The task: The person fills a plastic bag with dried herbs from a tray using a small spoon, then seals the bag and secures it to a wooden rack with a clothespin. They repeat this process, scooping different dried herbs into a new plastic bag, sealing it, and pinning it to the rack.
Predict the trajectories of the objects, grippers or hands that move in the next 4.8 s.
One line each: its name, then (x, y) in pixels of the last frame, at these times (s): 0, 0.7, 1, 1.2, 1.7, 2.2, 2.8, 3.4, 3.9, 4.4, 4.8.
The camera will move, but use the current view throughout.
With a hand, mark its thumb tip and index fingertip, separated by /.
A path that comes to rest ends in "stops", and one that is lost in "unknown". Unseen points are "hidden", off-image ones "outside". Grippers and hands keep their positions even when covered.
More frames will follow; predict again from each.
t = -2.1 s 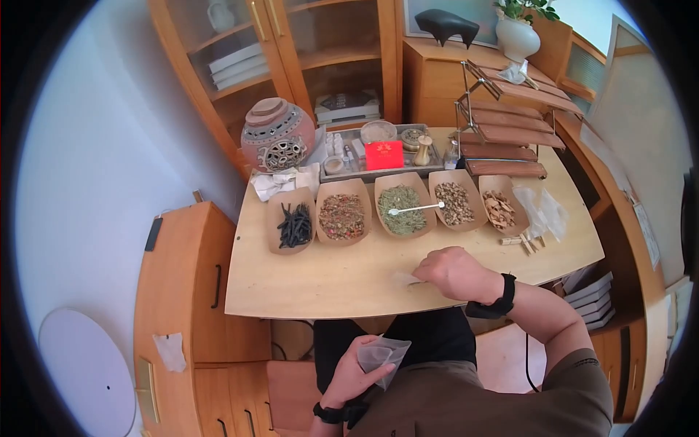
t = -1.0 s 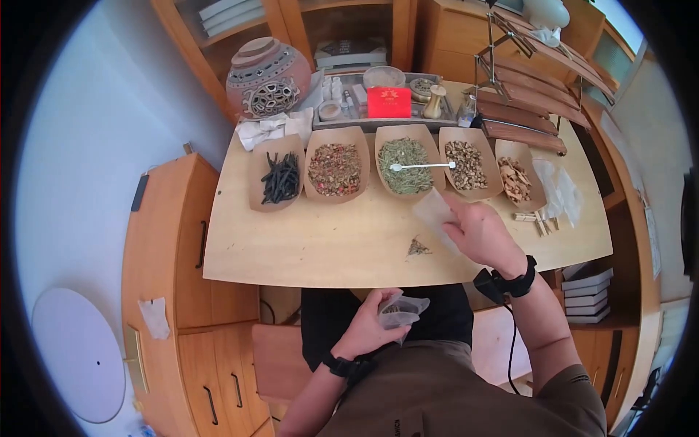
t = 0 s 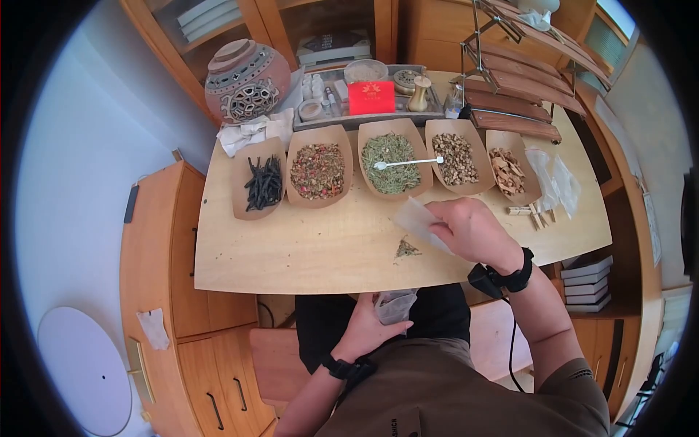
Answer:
translucent plastic bag with herbs: (395, 306) (396, 306) (396, 307) (396, 306) (396, 306) (397, 305) (396, 306) (396, 305) (396, 305) (396, 306) (381, 319)
flat empty plastic bag: (421, 223) (392, 230) (386, 257) (383, 247) (384, 273) (413, 242) (377, 252) (392, 260) (389, 270) (425, 237) (467, 230)
small pile of herb crumbs: (406, 249) (406, 249) (402, 270) (402, 269) (403, 272) (400, 276) (400, 276) (401, 289) hidden hidden hidden
right hand: (437, 228)/(429, 217) (416, 234)/(415, 229) (414, 257)/(410, 252) (410, 240)/(407, 237) (405, 261)/(404, 257) (427, 246)/(430, 241) (402, 246)/(400, 243) (418, 261)/(412, 258) (410, 272)/(413, 269) (438, 252)/(436, 245) (466, 235)/(472, 233)

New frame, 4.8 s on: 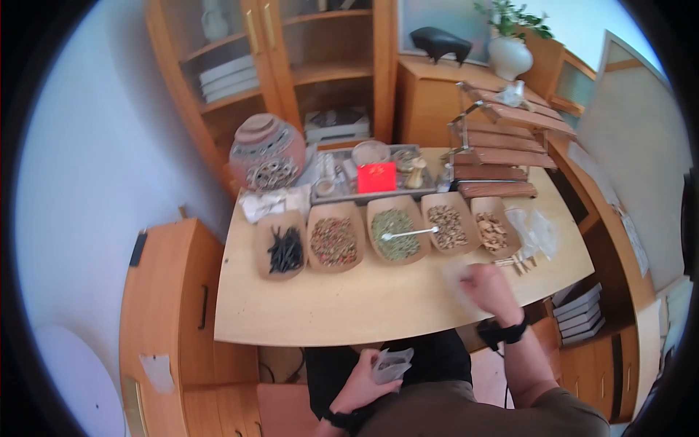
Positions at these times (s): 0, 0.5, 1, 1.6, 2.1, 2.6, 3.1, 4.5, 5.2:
translucent plastic bag with herbs: (391, 365) (356, 341) (373, 293) (392, 289) (410, 297) (353, 302) (353, 303) (351, 308) (370, 311)
flat empty plastic bag: (460, 284) (508, 264) (549, 237) stops
left hand: (400, 382)/(380, 356) (366, 348)/(354, 318) (398, 302)/(368, 282) (410, 299)/(383, 275) (421, 313)/(393, 279) (349, 327)/(332, 300) (333, 319)/(333, 305) (369, 321)/(344, 280) (380, 324)/(359, 282)
right hand: (460, 287)/(465, 285) (514, 275)/(516, 261) (566, 252)/(581, 239) (568, 256)/(577, 248) (436, 315)/(429, 287) (384, 301)/(370, 294) (380, 298)/(360, 272) (426, 263)/(423, 254) (436, 243)/(433, 233)

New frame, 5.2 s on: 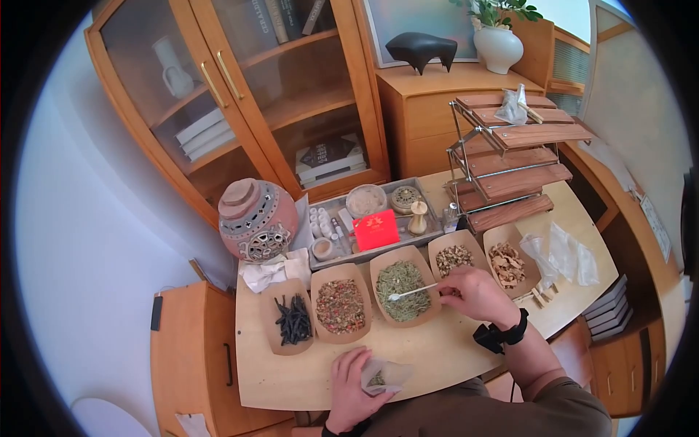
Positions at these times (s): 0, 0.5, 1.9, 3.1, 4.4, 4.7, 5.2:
small metal spoon: (417, 290) (418, 289) (421, 284) (421, 311) (426, 318) (426, 314) (421, 324)
paper tray of green herbs: (403, 288) (403, 288) (403, 288) (404, 293) (406, 305) stops
right hand: (446, 300)/(443, 290) (450, 279)/(448, 268) (445, 277)/(443, 271) (445, 326)/(440, 319) (444, 323)/(436, 316) (443, 317)/(436, 309) (440, 329)/(432, 320)

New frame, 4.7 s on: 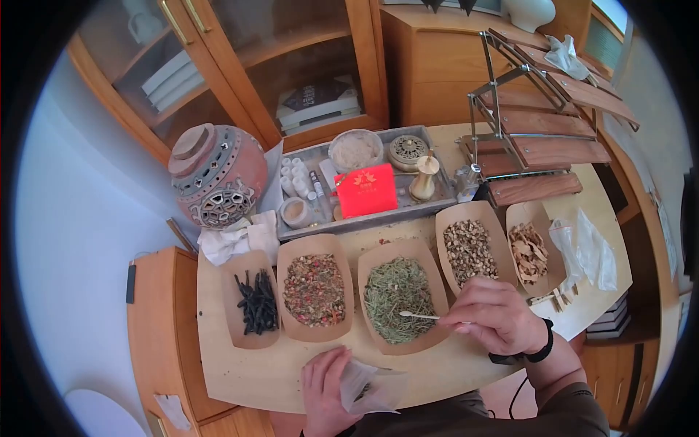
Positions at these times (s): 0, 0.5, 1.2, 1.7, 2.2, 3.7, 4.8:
small metal spoon: (428, 317) (421, 330) (414, 313) (403, 320) (407, 305) (425, 323) (433, 317)
right hand: (452, 329)/(444, 319) (447, 345)/(437, 334) (446, 331)/(436, 318) (437, 334)/(427, 322) (439, 326)/(427, 312) (453, 334)/(444, 325) (457, 327)/(452, 317)

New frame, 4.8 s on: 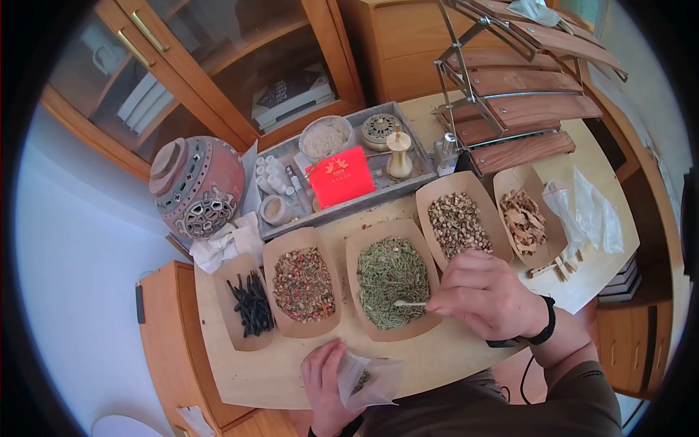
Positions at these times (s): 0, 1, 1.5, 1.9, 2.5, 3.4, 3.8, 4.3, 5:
small metal spoon: (418, 304) (421, 292) (416, 284) (426, 278) (443, 272) (439, 273) (437, 273) (438, 275) (422, 282)
left hand: (374, 377)/(342, 346) (379, 376)/(342, 346) (382, 377)/(340, 339) (385, 375)/(342, 340) (394, 380)/(343, 342) (394, 380)/(342, 341) (392, 378)/(342, 342) (390, 379)/(343, 341) (385, 378)/(343, 342)
right hand: (446, 312)/(437, 302) (447, 294)/(439, 288) (449, 296)/(442, 288) (455, 278)/(447, 275) (467, 271)/(459, 269) (464, 273)/(453, 272) (462, 273)/(451, 272) (458, 280)/(448, 275) (445, 294)/(432, 288)

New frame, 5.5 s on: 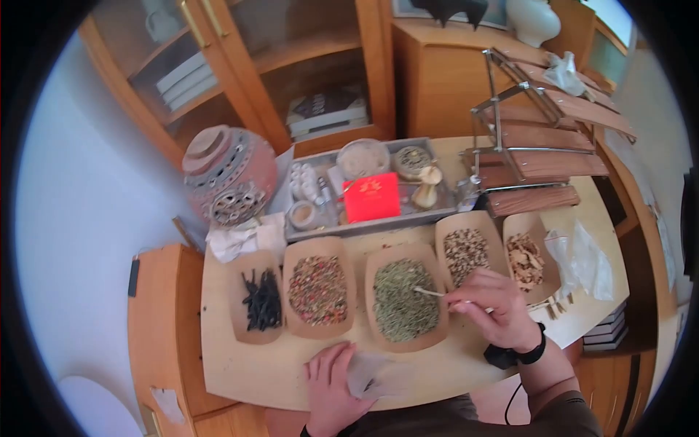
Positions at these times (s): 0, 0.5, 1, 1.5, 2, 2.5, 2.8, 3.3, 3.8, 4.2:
small metal spoon: (439, 294) (459, 287) (456, 292) (454, 288) (450, 290) (448, 297) stops
right hand: (456, 306)/(450, 298) (473, 284)/(469, 284) (459, 304)/(464, 292) (465, 290)/(462, 281) (464, 286)/(461, 281) (458, 302)/(454, 296) stops

